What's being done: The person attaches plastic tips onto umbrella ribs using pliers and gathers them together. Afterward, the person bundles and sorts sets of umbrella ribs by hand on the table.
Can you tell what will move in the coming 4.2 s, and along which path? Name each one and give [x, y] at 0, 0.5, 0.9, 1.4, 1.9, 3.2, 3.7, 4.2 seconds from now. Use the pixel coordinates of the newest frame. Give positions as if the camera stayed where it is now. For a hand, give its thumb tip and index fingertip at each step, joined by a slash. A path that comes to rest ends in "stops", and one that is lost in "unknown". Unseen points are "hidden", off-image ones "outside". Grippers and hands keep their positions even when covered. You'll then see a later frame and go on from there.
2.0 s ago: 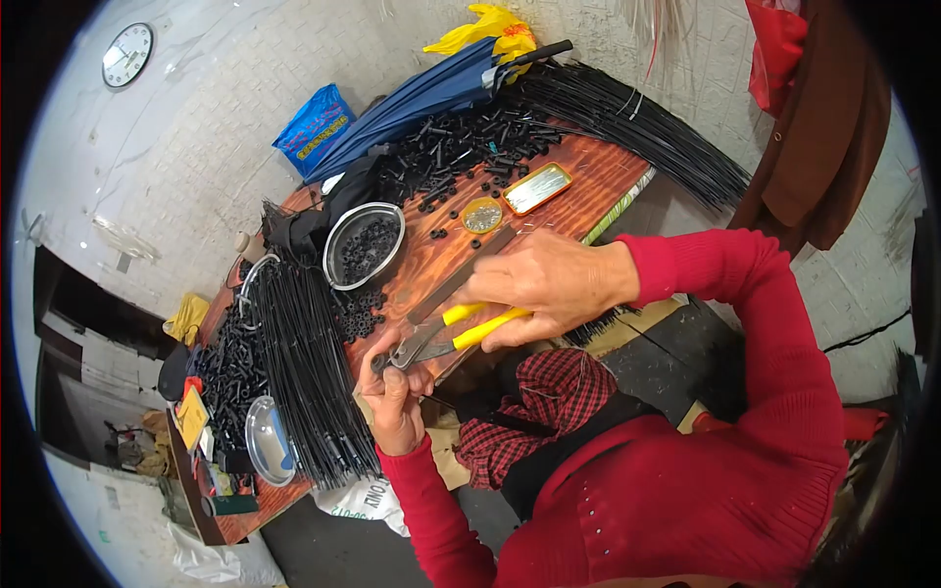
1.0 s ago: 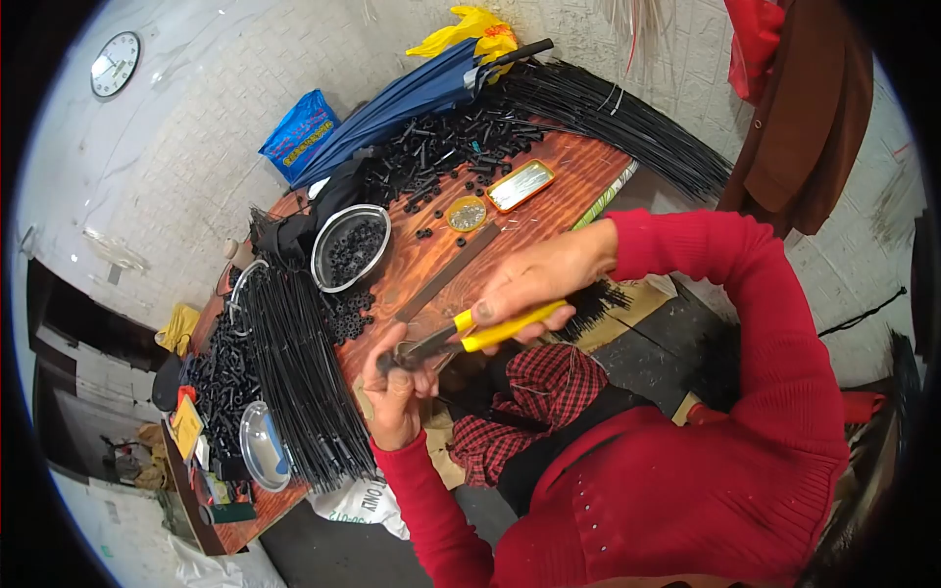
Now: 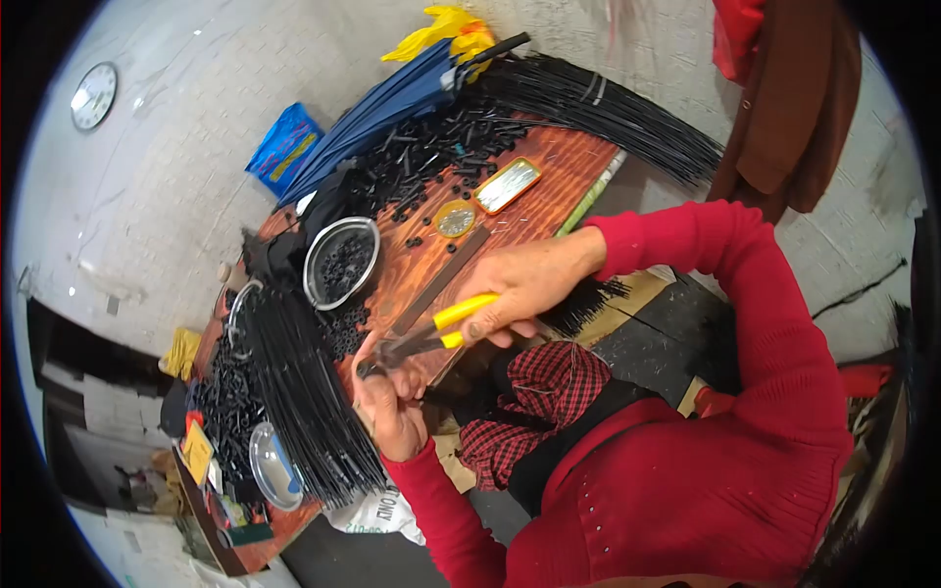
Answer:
yellow-handled pliers: [426, 332] [459, 204] [444, 220] [433, 212] [380, 236] [391, 349] [375, 291] [373, 289]
bundle of black umbrella ribs: [468, 407] [441, 371] [429, 352] [423, 351] [432, 356] [457, 398] stops
left hand: [373, 382]/[370, 336] [348, 342]/[352, 313] [342, 328]/[348, 303] [339, 325]/[347, 302] [355, 317]/[355, 290] [384, 350]/[384, 343] [368, 358]/[362, 320] [372, 355]/[366, 319]
right hand: [464, 336]/[473, 337] [482, 212]/[483, 204] [465, 216]/[464, 207] [459, 215]/[467, 206] [379, 266]/[395, 276] [403, 347]/[394, 328] [383, 337]/[383, 336] [378, 335]/[383, 334]

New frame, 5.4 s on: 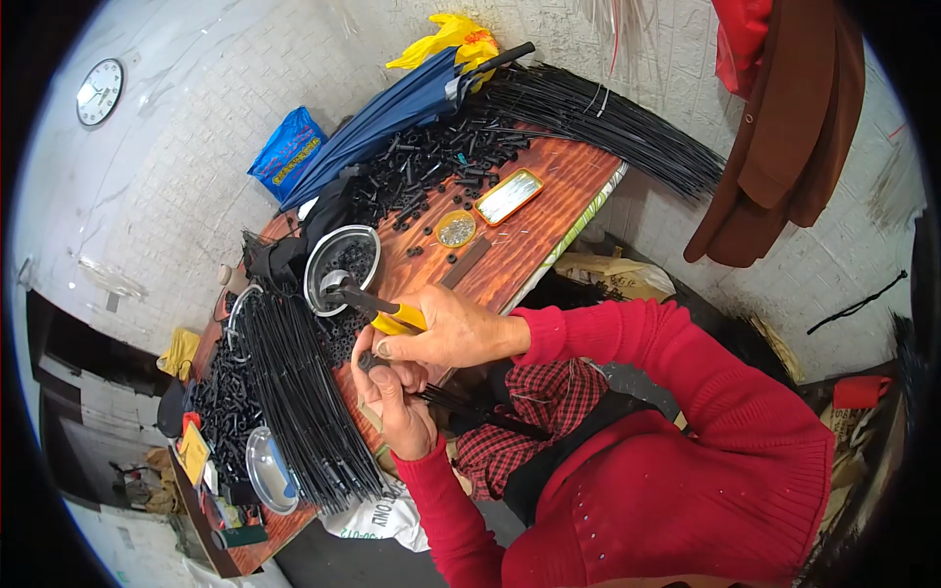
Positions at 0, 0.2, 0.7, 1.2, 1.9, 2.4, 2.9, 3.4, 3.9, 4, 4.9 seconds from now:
yellow-handled pliers: [376, 309] [377, 318] [364, 332] [402, 330] [406, 335] [395, 341] [379, 359] [364, 394] [375, 390] [381, 392] [422, 342]
bundle of black umbrella ribs: [453, 403] [453, 403] [452, 409] [444, 414] [446, 411] [446, 406] [427, 451] [410, 504] [441, 474] [448, 476] [392, 425]
left hand: [375, 368]/[368, 331] [377, 370]/[367, 332] [373, 372]/[360, 338] [362, 387]/[352, 339] [367, 377]/[370, 342] [365, 357]/[363, 334] [340, 395]/[334, 378] [305, 463]/[306, 431] [342, 456]/[347, 404] [347, 456]/[355, 406] [378, 419]/[369, 387]
right hand: [382, 348]/[375, 346] [387, 348]/[380, 336] [378, 352]/[383, 342] [414, 351]/[445, 349] [443, 342]/[454, 333] [444, 333]/[442, 318] [392, 375]/[356, 364] [370, 417]/[337, 419] [397, 402]/[402, 366] [410, 409]/[409, 372] [451, 373]/[459, 353]

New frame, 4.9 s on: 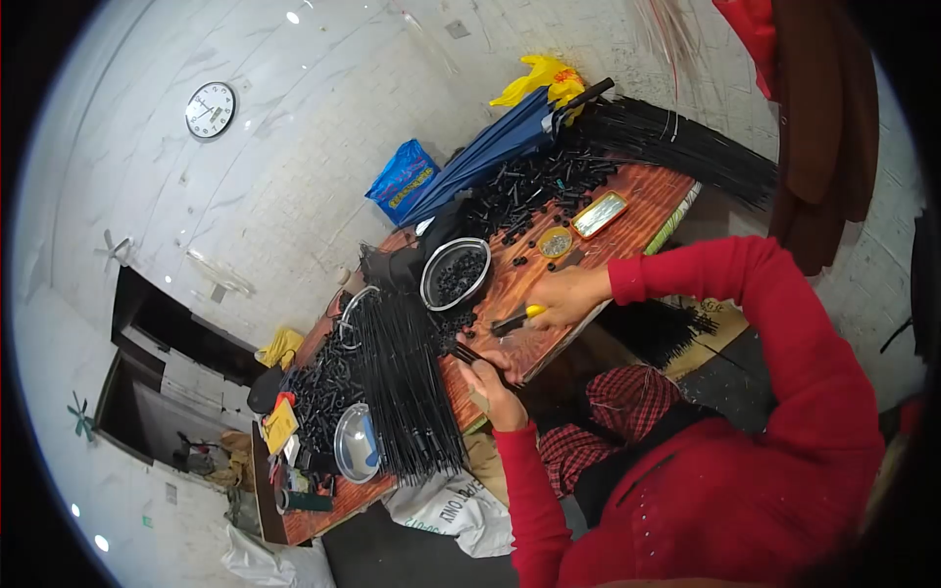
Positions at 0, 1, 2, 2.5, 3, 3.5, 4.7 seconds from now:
yellow-handled pliers: [519, 318] [559, 301] stops
bundle of black umbrella ribs: [485, 370] [464, 522] [428, 323] [427, 336] [411, 426] outside [642, 504]
red plaid cloth: [610, 419] [603, 425] [599, 434] [540, 392] [458, 397] [517, 545] [543, 480]
left hand: [475, 361]/[472, 341] [448, 526]/[443, 501] [442, 333]/[450, 330] [431, 347]/[439, 350] [433, 415]/[434, 417] outside [639, 487]/[646, 491]
right hand: [539, 334]/[547, 323] [621, 431]/[606, 413] [600, 437]/[613, 437] [518, 385]/[527, 396] [422, 379]/[428, 390] [473, 485]/[476, 491] [538, 448]/[546, 445]

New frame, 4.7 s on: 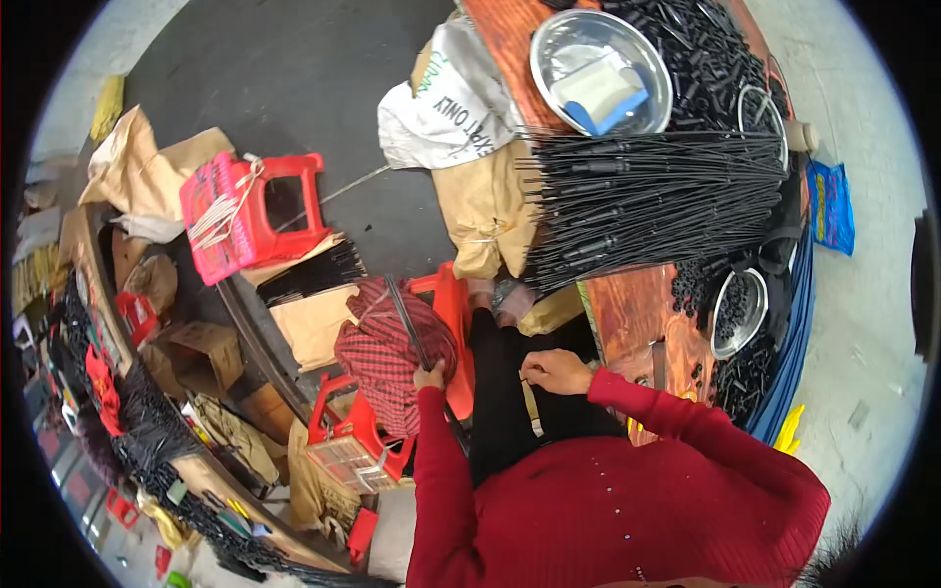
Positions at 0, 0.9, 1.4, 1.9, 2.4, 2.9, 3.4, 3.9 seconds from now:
bundle of black umbrella ribs: [422, 357] hidden hidden [379, 284] [492, 155] [548, 202] [693, 202] [728, 118]
left hand: [441, 361]/[434, 361] [469, 405]/[460, 414] [447, 404]/[439, 413] [400, 333]/[394, 343] [521, 187]/[508, 178] [564, 263]/[547, 257] [696, 242]/[679, 229] [723, 152]/[708, 126]
right hand: [529, 373]/[528, 372] [672, 429]/[663, 421] unknown

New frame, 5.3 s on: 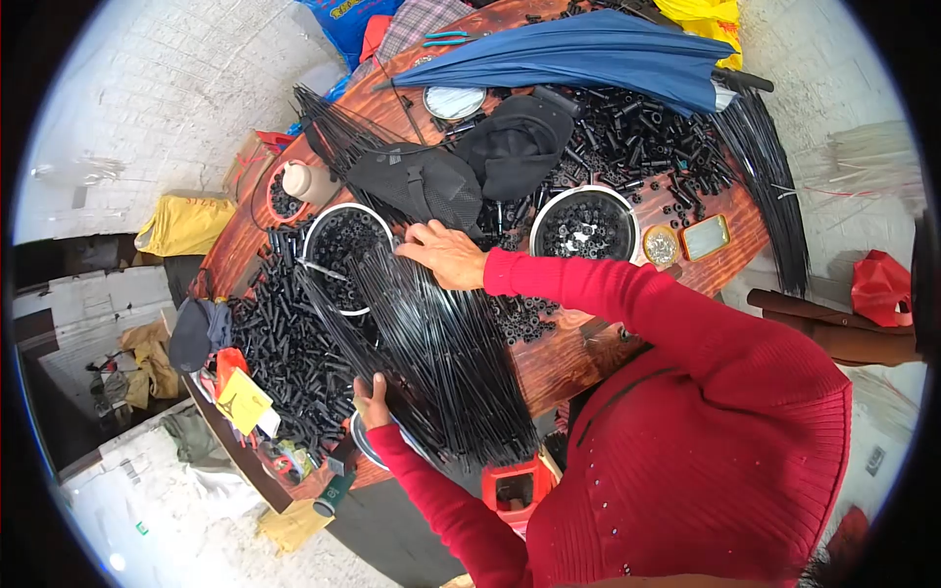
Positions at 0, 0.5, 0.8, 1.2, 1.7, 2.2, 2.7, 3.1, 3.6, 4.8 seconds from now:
bundle of black umbrella ribs: [357, 360] [350, 372] [344, 369] [379, 353] [384, 371] [362, 396] [365, 396] [378, 390] [377, 401] [371, 390]
left hand: [374, 375]/[357, 377] [375, 387]/[376, 379] [371, 386]/[376, 383] [404, 376]/[402, 363] [426, 389]/[415, 376] [388, 402]/[377, 387] [393, 400]/[379, 379] [403, 403]/[384, 376] [404, 420]/[399, 398] [395, 407]/[388, 381]
right hand: [426, 264]/[409, 256] [407, 257]/[401, 256] [398, 261]/[388, 262] [390, 271]/[372, 267] [323, 283]/[307, 274] [365, 277]/[372, 253] [369, 284]/[372, 261] [305, 316]/[321, 302] [298, 296]/[319, 294] [350, 286]/[337, 270]

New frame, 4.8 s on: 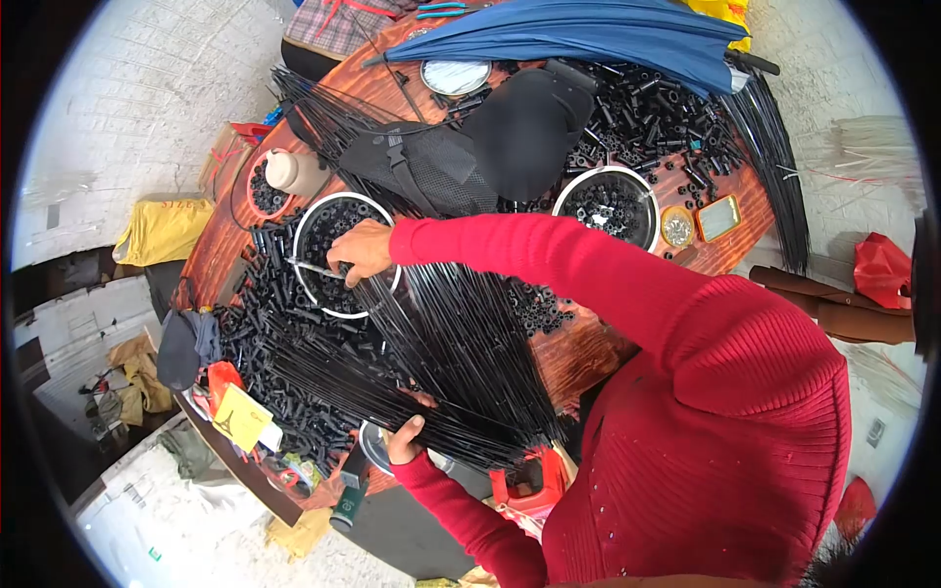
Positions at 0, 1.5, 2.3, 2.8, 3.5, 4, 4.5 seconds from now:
bundle of black umbrella ribs: [390, 404] [404, 405] [413, 418] [419, 391] [407, 417] [418, 407] [423, 418]
left hand: [420, 421]/[407, 392] [427, 421]/[424, 393] [440, 428]/[429, 403] [450, 404]/[428, 377] [429, 433]/[415, 383] [431, 433]/[420, 382] [431, 441]/[424, 387]
right hand: [352, 287]/[336, 269] [307, 340]/[323, 326] [436, 261]/[407, 264] [401, 324]/[382, 302] [359, 380]/[368, 364] [376, 354]/[373, 347] [450, 251]/[444, 250]

